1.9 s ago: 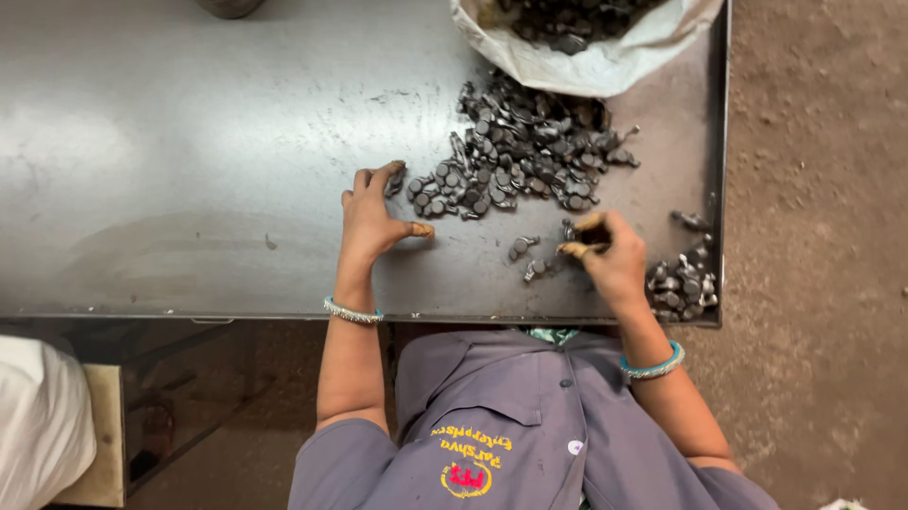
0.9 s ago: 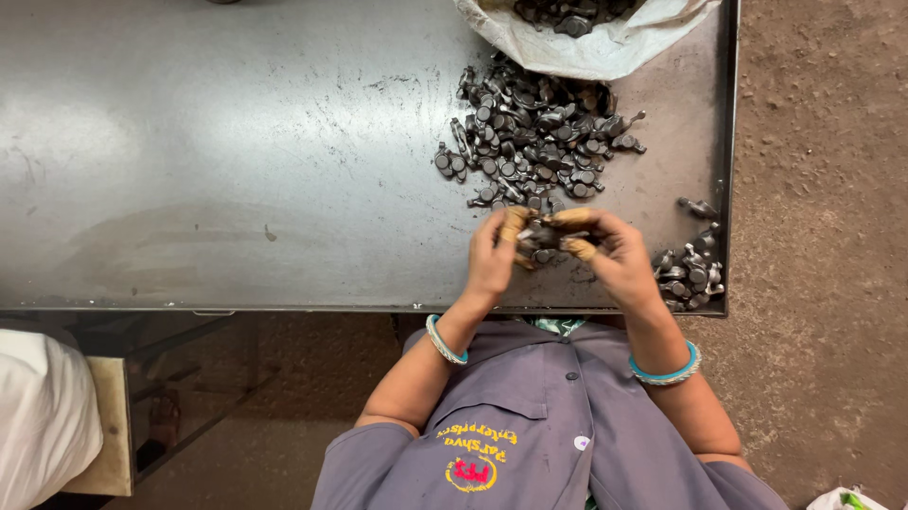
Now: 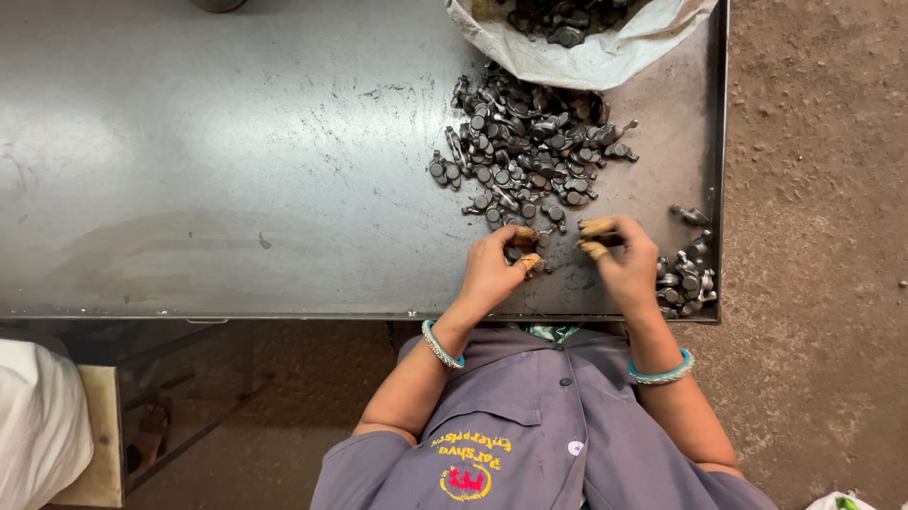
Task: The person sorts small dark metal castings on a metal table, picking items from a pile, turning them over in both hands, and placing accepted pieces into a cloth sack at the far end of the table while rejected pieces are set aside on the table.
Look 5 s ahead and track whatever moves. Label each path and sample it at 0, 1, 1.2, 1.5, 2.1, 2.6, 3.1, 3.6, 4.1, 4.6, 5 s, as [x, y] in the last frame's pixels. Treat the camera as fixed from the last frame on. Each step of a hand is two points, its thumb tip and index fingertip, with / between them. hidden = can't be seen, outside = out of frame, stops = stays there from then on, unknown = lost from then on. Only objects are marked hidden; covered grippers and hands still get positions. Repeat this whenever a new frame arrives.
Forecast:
dark metal casting: hidden hidden hidden [568, 244] [585, 235] [602, 235] hidden hidden hidden hidden hidden
dark metal casting: hidden hidden hidden hidden [561, 236] [561, 236] [581, 226] [588, 234] [582, 238] hidden hidden
dark metal casting: hidden hidden hidden [561, 261] [561, 261] [561, 261] [561, 261] [561, 261] [565, 259] [569, 258] [590, 241]
handful of dark metal castings: [518, 251] [523, 270] [506, 253] [503, 266] [515, 265] [520, 267] [510, 259] [512, 259] [535, 262] [496, 246] [507, 255]
left hand: [536, 257]/[532, 236] [532, 238]/[544, 242] [533, 251]/[529, 243] [520, 278]/[518, 249] [542, 274]/[538, 247] [545, 250]/[550, 241] [512, 221]/[530, 232] [514, 224]/[530, 237] [532, 226]/[551, 237] [488, 205]/[517, 217] [500, 215]/[527, 225]
right hand: [586, 242]/[591, 229] [567, 244]/[562, 224] [564, 228]/[547, 205] [584, 254]/[582, 225] [586, 241]/[593, 218] [610, 237]/[594, 218] [557, 240]/[584, 214] [595, 230]/[598, 214] [595, 237]/[584, 220] [585, 266]/[575, 239] [598, 249]/[607, 225]

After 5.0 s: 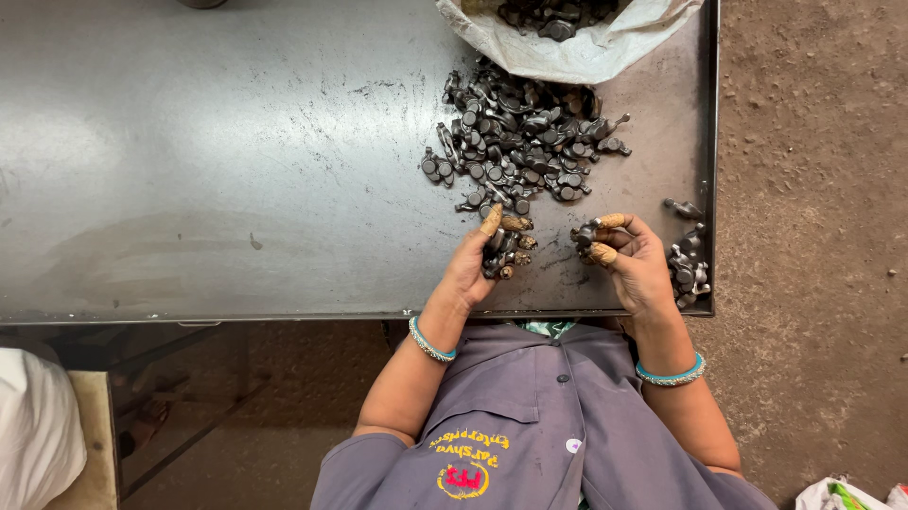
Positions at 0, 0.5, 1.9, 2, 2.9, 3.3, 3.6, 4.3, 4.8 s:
handful of dark metal castings: [501, 251] [535, 267] hidden hidden hidden hidden hidden hidden hidden
dark metal casting: hidden hidden hidden hidden hidden [578, 235] [593, 224] hidden hidden
handful of dark metal castings: hidden hidden hidden hidden hidden [509, 239] [505, 239] [489, 241] [492, 257]
left hand: [494, 211]/[521, 221] [543, 237]/[552, 231] [484, 230]/[458, 181] [494, 238]/[475, 193] [503, 214]/[516, 216] [505, 214]/[517, 214] [503, 217]/[515, 214] [487, 204]/[509, 222] [516, 262]/[515, 249]
right hand: [593, 244]/[601, 220] [567, 250]/[568, 227] [591, 220]/[584, 205] [595, 214]/[579, 201] [576, 232]/[555, 205] [586, 246]/[584, 217] [595, 227]/[601, 209] [557, 247]/[550, 228] [569, 234]/[582, 214]

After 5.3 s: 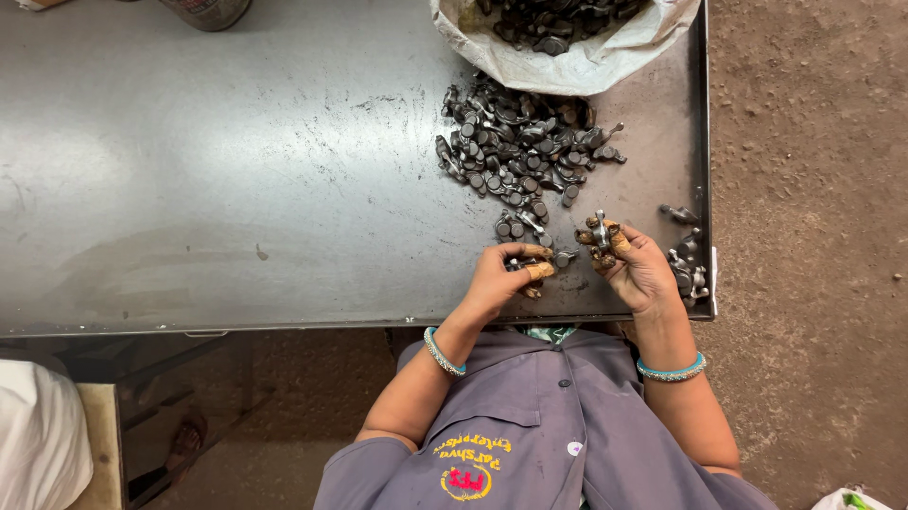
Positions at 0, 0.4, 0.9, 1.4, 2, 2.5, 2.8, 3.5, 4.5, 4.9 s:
dark metal casting: [563, 258] [556, 259] [561, 245] [593, 238] hidden hidden hidden hidden hidden hidden
dark metal casting: hidden hidden hidden hidden [556, 237] [552, 266] [556, 254] [529, 267] hidden hidden
handful of dark metal castings: [521, 265] [504, 262] [480, 247] [503, 261] [488, 260] [498, 263] [491, 263] [519, 265] [522, 257] [568, 8]
left hand: [547, 267]/[551, 254] [506, 233]/[523, 236] [503, 240]/[501, 222] [529, 253]/[534, 239] [495, 236]/[499, 228] [507, 242]/[512, 232] [498, 241]/[504, 232] [511, 228]/[532, 237] [516, 227]/[532, 225] outside
right hand: [608, 222]/[591, 214] [558, 256]/[564, 240] [561, 253]/[577, 238] [600, 239]/[594, 221] [546, 246]/[560, 220] [563, 275]/[553, 251] [560, 262]/[563, 241] [557, 238]/[560, 223] [558, 231]/[558, 218] [551, 220]/[547, 195]

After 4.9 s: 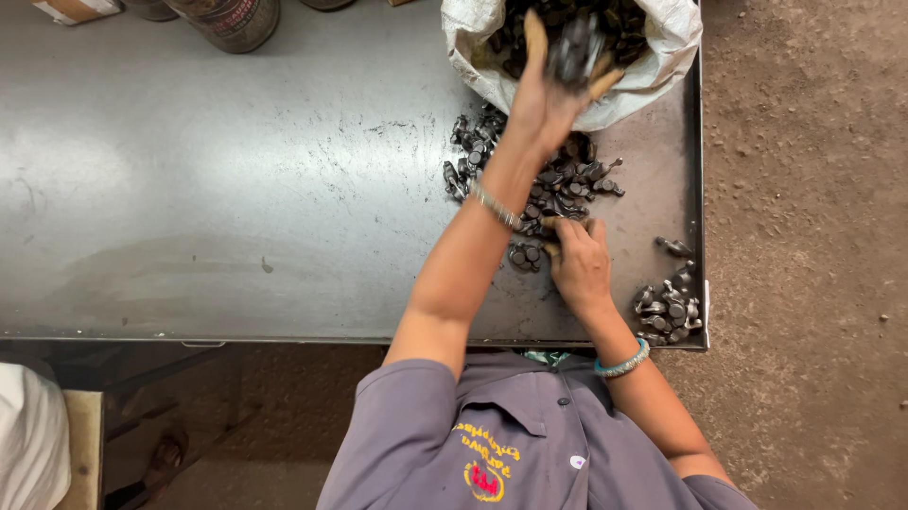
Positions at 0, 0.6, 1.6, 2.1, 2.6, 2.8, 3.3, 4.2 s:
dark metal casting: hidden hidden [543, 221] [577, 261] [585, 266] [551, 278] hidden hidden
dark metal casting: hidden hidden hidden [586, 228] [586, 228] [586, 228] [587, 240] [564, 271]
left hand: [531, 19]/[577, 22] [546, 236]/[554, 220] [469, 171]/[450, 151] [481, 220]/[463, 198] [509, 244]/[503, 238] [528, 253]/[542, 262] [495, 258]/[482, 246] [529, 249]/[543, 263]
right hand: [550, 246]/[547, 222] [558, 252]/[564, 234] [553, 226]/[541, 213] [593, 257]/[591, 240] [600, 250]/[592, 248] [573, 258]/[569, 252] [569, 246]/[586, 228] [582, 259]/[571, 240]

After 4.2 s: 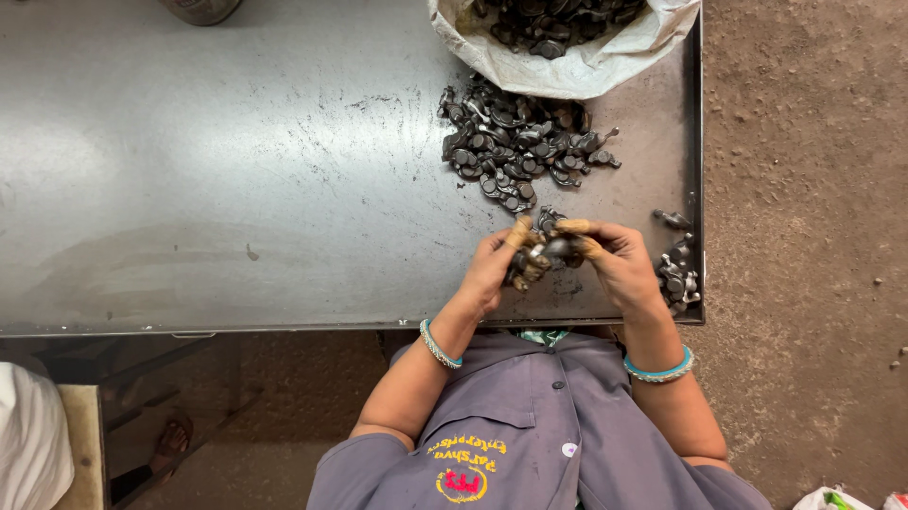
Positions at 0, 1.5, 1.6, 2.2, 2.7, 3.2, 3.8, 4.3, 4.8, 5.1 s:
dark metal casting: hidden [551, 241] [556, 247] [580, 235] hidden hidden hidden hidden hidden hidden
handful of dark metal castings: [524, 262] [500, 261] [492, 261] [510, 259] [489, 257] [478, 256] [489, 258] [476, 255] [475, 253] [492, 244]
dark metal casting: hidden hidden hidden hidden hidden [534, 241] [534, 241] [541, 237] [564, 238] [580, 240]
left hand: [523, 226]/[538, 240] [505, 233]/[514, 228] [500, 235]/[507, 229] [513, 235]/[522, 233] [485, 220]/[503, 230] [476, 225]/[493, 227] [488, 230]/[506, 233] [466, 217]/[493, 224] [465, 217]/[489, 223] [480, 202]/[510, 207]
right hand: [578, 235]/[566, 216] [553, 257]/[550, 224] [553, 257]/[555, 232] [588, 227]/[576, 214] [547, 239]/[518, 217] [571, 256]/[571, 222] [586, 240]/[585, 220] [535, 249]/[550, 221] [561, 248]/[581, 224] [574, 252]/[600, 233]

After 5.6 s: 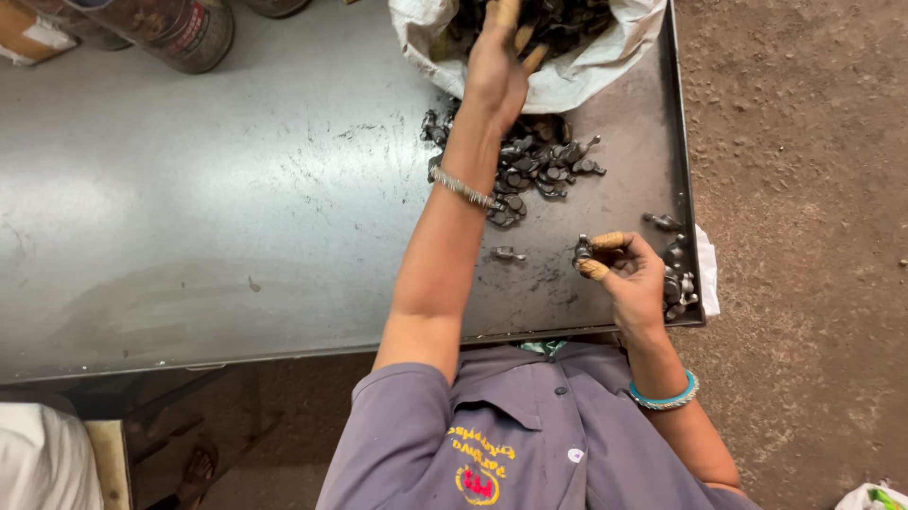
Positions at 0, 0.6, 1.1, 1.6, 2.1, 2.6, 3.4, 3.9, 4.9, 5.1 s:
dark metal casting: [583, 251] [837, 258] hidden hidden hidden hidden hidden hidden hidden hidden
dark metal casting: [506, 254] [506, 254] [506, 254] [509, 252] [547, 254] [516, 260] hidden hidden hidden hidden
dark metal casting: hidden hidden hidden hidden hidden hidden [583, 250] [551, 252] [744, 273] hidden
left hand: outside [463, 174]/[437, 113] [464, 204]/[444, 141] [477, 256]/[439, 184] [512, 269]/[477, 225] [486, 247]/[493, 246] [517, 265]/[515, 257] [529, 258]/[536, 256] [482, 258]/[480, 244] [488, 255]/[481, 247]
right hand: [584, 260]/[598, 241] [829, 247]/[861, 252] [795, 251]/[812, 248] [521, 271]/[519, 241] [562, 257]/[562, 243] [543, 270]/[541, 250] [589, 244]/[576, 236] [573, 242]/[553, 237] [802, 262]/[818, 270] [791, 245]/[803, 244]

